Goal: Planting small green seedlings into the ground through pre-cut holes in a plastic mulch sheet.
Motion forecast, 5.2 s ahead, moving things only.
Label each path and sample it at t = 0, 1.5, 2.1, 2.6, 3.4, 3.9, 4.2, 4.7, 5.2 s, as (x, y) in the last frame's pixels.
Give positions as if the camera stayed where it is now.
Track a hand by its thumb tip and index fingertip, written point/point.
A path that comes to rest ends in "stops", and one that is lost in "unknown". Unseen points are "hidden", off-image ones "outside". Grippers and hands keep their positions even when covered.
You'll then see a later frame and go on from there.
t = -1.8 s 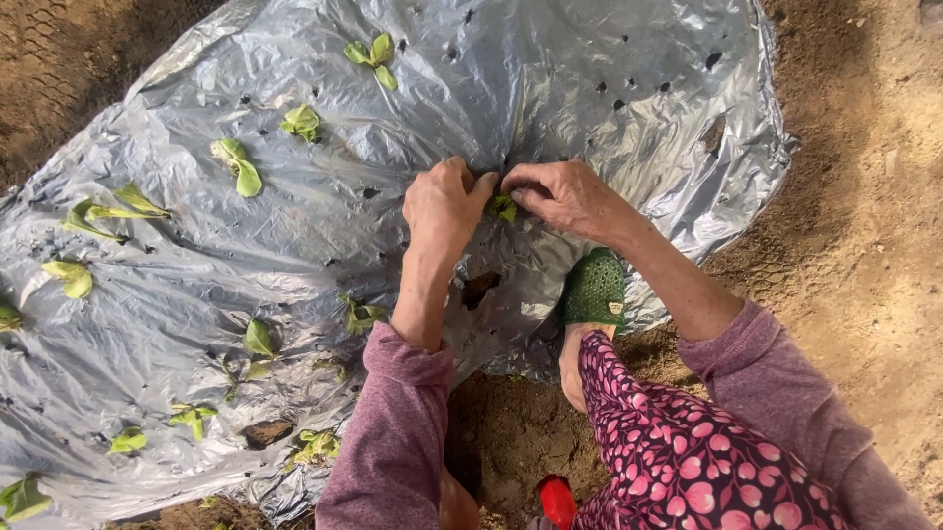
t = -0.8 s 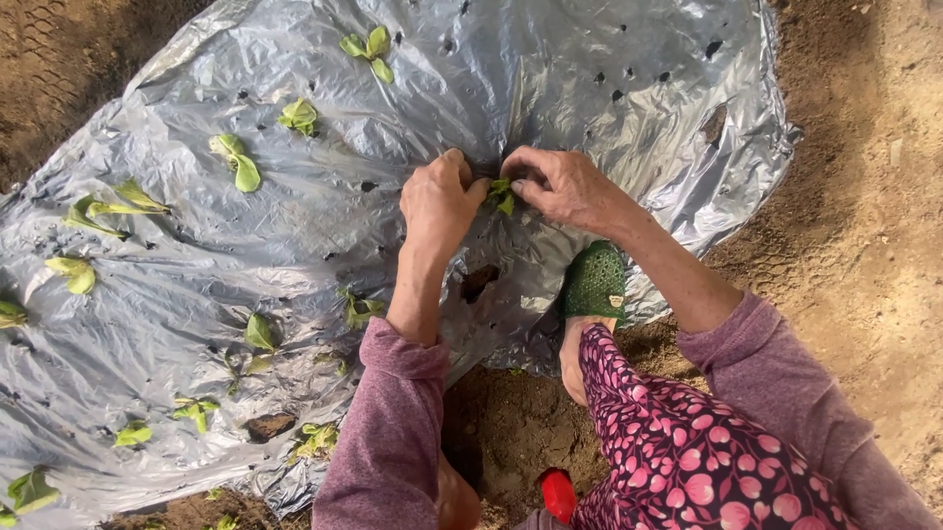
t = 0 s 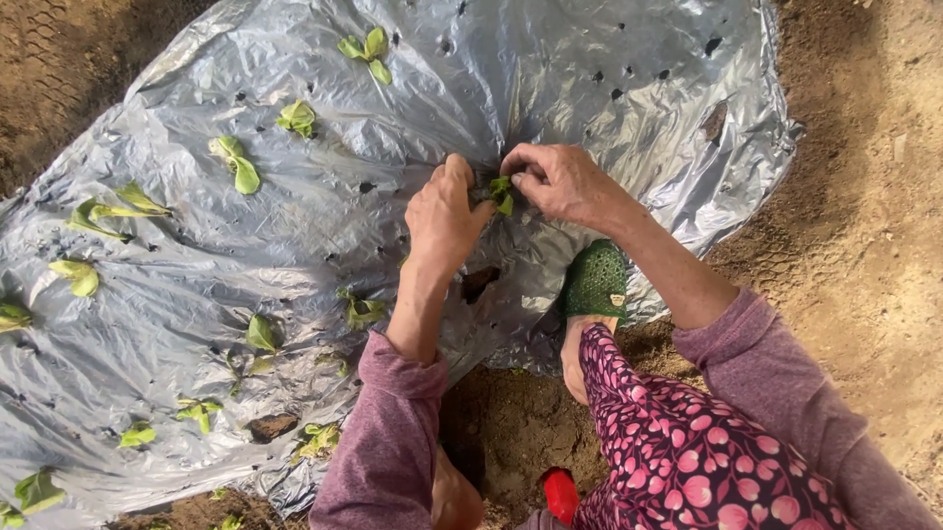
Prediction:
left hand: (488, 207)/(466, 184) (476, 192)/(467, 184) (473, 191)/(471, 186) (480, 198)/(495, 187) (474, 207)/(485, 191) (508, 223)/(483, 194) (502, 220)/(482, 198) stops
right hand: (519, 178)/(504, 175) (524, 174)/(510, 174) (528, 170)/(513, 171) (524, 168)/(514, 167) (512, 172)/(504, 176) (521, 177)/(513, 177) (528, 190)/(521, 185) (521, 196)/(517, 171) (522, 198)/(522, 177)

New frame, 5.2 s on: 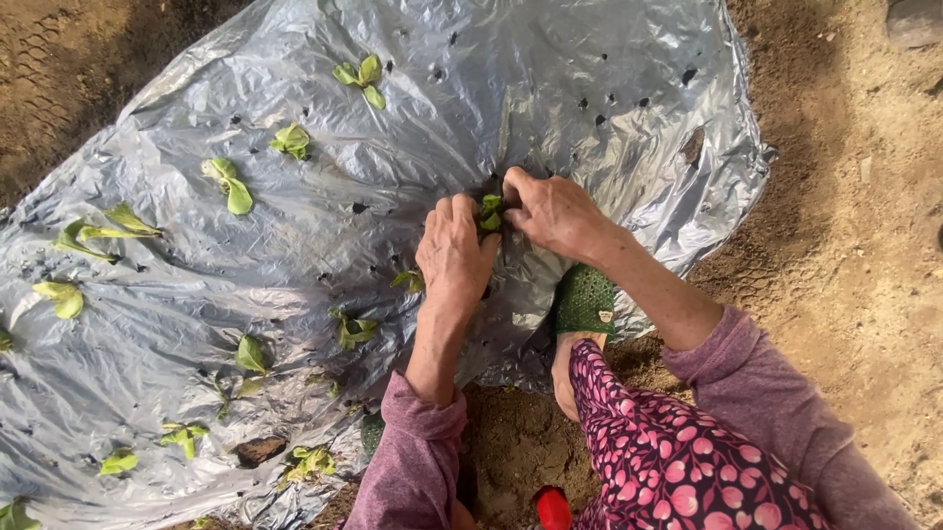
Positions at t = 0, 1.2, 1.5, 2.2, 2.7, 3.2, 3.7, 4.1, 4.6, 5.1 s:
left hand: (494, 234)/(471, 216) (502, 228)/(472, 218) (502, 227)/(472, 219) (504, 235)/(473, 219) (477, 229)/(471, 218) (471, 205)/(460, 204) (474, 211)/(460, 205) (474, 212)/(461, 205) (473, 215)/(460, 205) (475, 224)/(465, 206)

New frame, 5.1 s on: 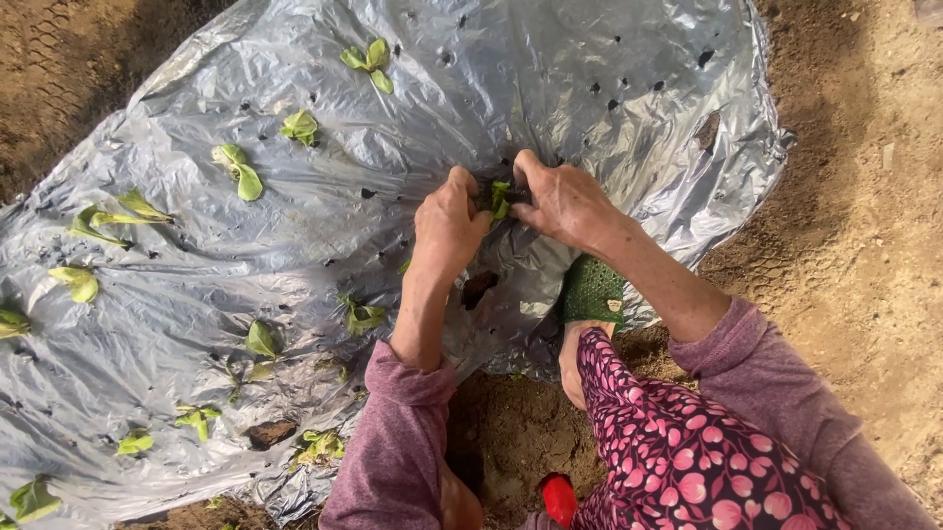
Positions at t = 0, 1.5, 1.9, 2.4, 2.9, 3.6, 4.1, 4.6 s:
left hand: (483, 212)/(473, 194) (515, 235)/(517, 201) (510, 239)/(477, 201) (510, 232)/(486, 200) (477, 191)/(477, 191) (477, 169)/(468, 173) (486, 212)/(476, 210) (497, 213)/(478, 216)
right hand: (515, 211)/(522, 182) (528, 189)/(526, 180) (516, 181)/(504, 177) (512, 177)/(500, 180) (511, 168)/(498, 182) (517, 171)/(502, 180) (516, 177)/(505, 184) (518, 174)/(511, 185)

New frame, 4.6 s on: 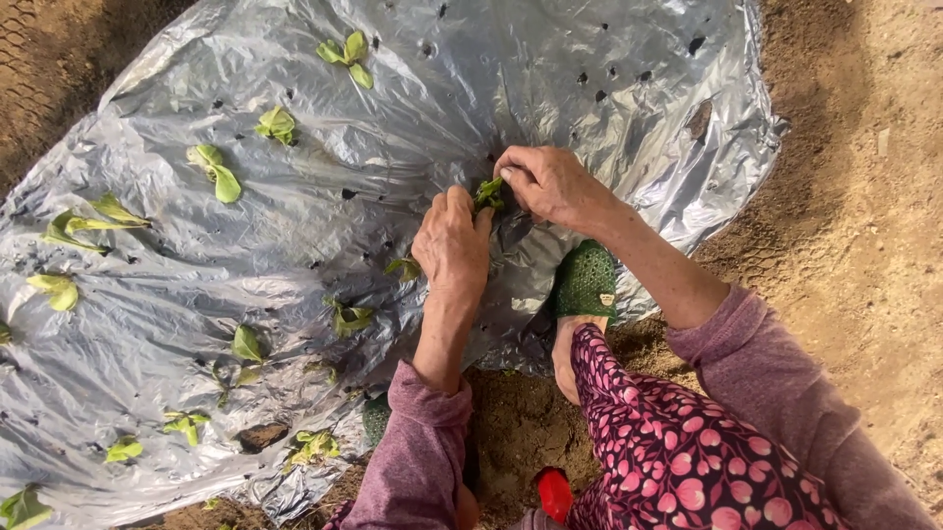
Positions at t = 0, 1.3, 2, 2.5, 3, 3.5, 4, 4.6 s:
left hand: (487, 209)/(467, 213) (475, 212)/(466, 209) (482, 211)/(466, 210) (476, 210)/(463, 209) (477, 206)/(463, 209) (483, 211)/(465, 212) (473, 210)/(465, 210) (462, 179)/(452, 193)
right hand: (507, 170)/(500, 181) (502, 188)/(505, 202) (503, 189)/(505, 210) (494, 194)/(497, 203) (497, 187)/(500, 203) (503, 178)/(499, 193) (510, 160)/(502, 170) (491, 154)/(485, 174)

